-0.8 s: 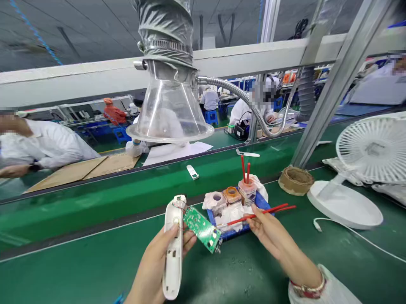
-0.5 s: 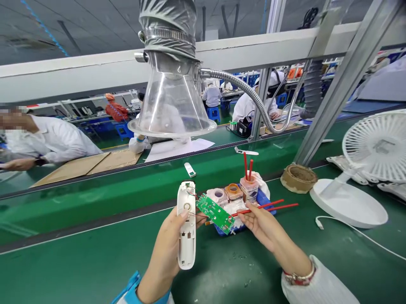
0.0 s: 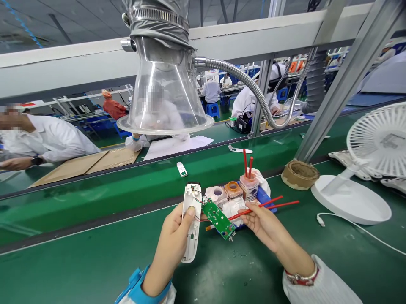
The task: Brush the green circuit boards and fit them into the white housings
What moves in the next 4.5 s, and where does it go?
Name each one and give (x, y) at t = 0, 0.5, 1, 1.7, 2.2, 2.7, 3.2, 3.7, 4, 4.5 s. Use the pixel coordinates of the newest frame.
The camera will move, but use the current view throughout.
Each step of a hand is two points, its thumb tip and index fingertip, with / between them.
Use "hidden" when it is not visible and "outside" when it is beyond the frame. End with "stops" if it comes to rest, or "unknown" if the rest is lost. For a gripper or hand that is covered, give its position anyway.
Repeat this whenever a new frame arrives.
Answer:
white housing with wired green circuit board: (191, 222) (192, 217) (200, 203) (214, 175) (203, 171) (245, 147) (245, 147) (245, 147) (245, 147) (231, 146)
red-handled brush: (246, 212) (251, 210) (254, 212) (257, 215) (259, 219) (264, 210) (265, 213) (281, 209) (286, 206) (282, 210)
left hand: (196, 206)/(202, 207) (187, 196)/(196, 200) (194, 195)/(197, 196) (194, 184)/(196, 183) (194, 166)/(196, 167) (223, 143)/(223, 144) (222, 140)/(222, 144) (241, 136)/(240, 140) (242, 135)/(241, 141) (220, 157)/(220, 158)
right hand: (244, 203)/(246, 206) (250, 201)/(254, 203) (253, 200)/(257, 205) (254, 202)/(257, 207) (260, 201)/(262, 210) (260, 197)/(261, 208) (262, 197)/(262, 209) (279, 192)/(274, 206) (281, 190)/(274, 204) (274, 195)/(274, 208)

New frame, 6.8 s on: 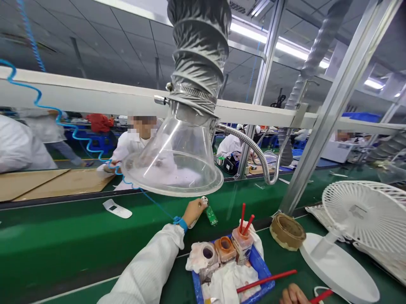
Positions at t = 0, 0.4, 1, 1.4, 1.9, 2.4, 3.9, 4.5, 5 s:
white housing with wired green circuit board: (202, 207) (122, 293) hidden hidden hidden hidden (151, 302) (170, 290) outside
red-handled brush: hidden hidden outside outside outside outside (240, 274) (255, 265) (255, 265)
left hand: (207, 202)/(207, 200) (143, 249)/(139, 238) outside outside outside outside (169, 256)/(159, 221) (176, 281)/(176, 236) (177, 303)/(186, 265)

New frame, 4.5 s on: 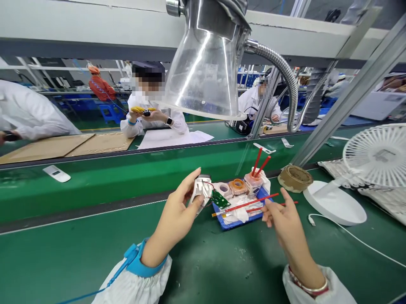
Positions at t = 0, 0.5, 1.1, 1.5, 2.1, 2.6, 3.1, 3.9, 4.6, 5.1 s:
white housing with wired green circuit board: (201, 192) (212, 203) (194, 187) (200, 208) (204, 213) (202, 203) (207, 195) (190, 177) (169, 170) (169, 170)
left hand: (202, 195)/(198, 169) (204, 206)/(209, 184) (187, 189)/(201, 177) (199, 195)/(206, 177) (204, 201)/(208, 180) (196, 199)/(211, 183) (201, 206)/(217, 193) (180, 192)/(195, 179) (155, 183)/(171, 167) (153, 186)/(169, 169)
right hand: (260, 199)/(276, 189) (237, 212)/(217, 215) (203, 210)/(203, 194) (210, 203)/(207, 194) (219, 207)/(213, 195) (216, 213)/(213, 197) (212, 204)/(211, 195) (189, 183)/(193, 185) (198, 173)/(239, 135) (207, 170)/(251, 141)

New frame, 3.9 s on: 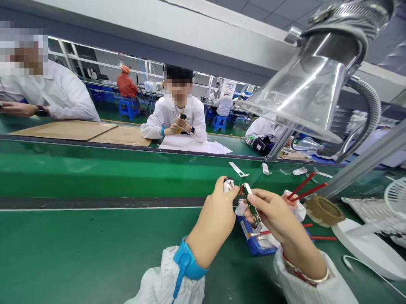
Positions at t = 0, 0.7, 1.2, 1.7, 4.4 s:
white housing with wired green circuit board: (229, 187) (206, 175) (206, 174) (208, 177) (238, 205)
left hand: (225, 202)/(239, 191) (206, 187)/(223, 173) (204, 189)/(223, 175) (204, 187)/(220, 167) (233, 163)/(230, 162)
right hand: (246, 194)/(241, 197) (285, 186)/(338, 156) (287, 185)/(332, 164) unknown

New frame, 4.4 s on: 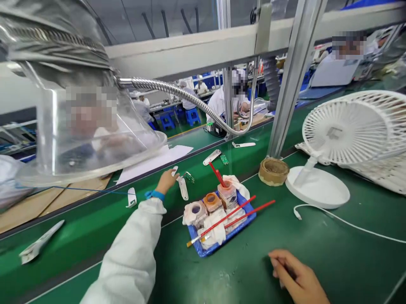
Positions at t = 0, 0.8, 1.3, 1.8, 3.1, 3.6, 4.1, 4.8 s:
white housing with wired green circuit board: (212, 157) (203, 161) (184, 173) outside outside outside outside outside
red-handled brush: (222, 220) (232, 224) (237, 230) (246, 240) (237, 278) outside (254, 247) (225, 216)
left hand: (180, 171)/(179, 170) (207, 160)/(206, 157) (190, 163)/(191, 161) (121, 275)/(125, 257) outside/(120, 299) outside/(124, 301) outside/(131, 302) outside/(126, 278)
right hand: (271, 257)/(266, 256) (232, 209)/(233, 223) unknown

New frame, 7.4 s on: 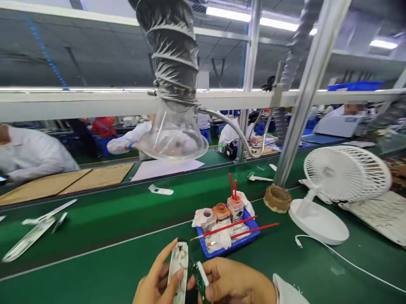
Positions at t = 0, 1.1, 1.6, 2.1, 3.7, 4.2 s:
white housing with wired green circuit board: (178, 273) (175, 241) (177, 242) (175, 244) hidden hidden
clear fume extractor hood on grey duct: (174, 133) (174, 133) (174, 133) (174, 133) (182, 13) (176, 57)
left hand: (181, 261)/(177, 236) (172, 240)/(186, 227) (182, 240)/(185, 229) (175, 238)/(184, 232) unknown
right hand: (205, 297)/(193, 289) (187, 228)/(189, 234) (186, 227)/(188, 231) (172, 245)/(184, 236) (221, 22)/(235, 51) (197, 54)/(206, 60)

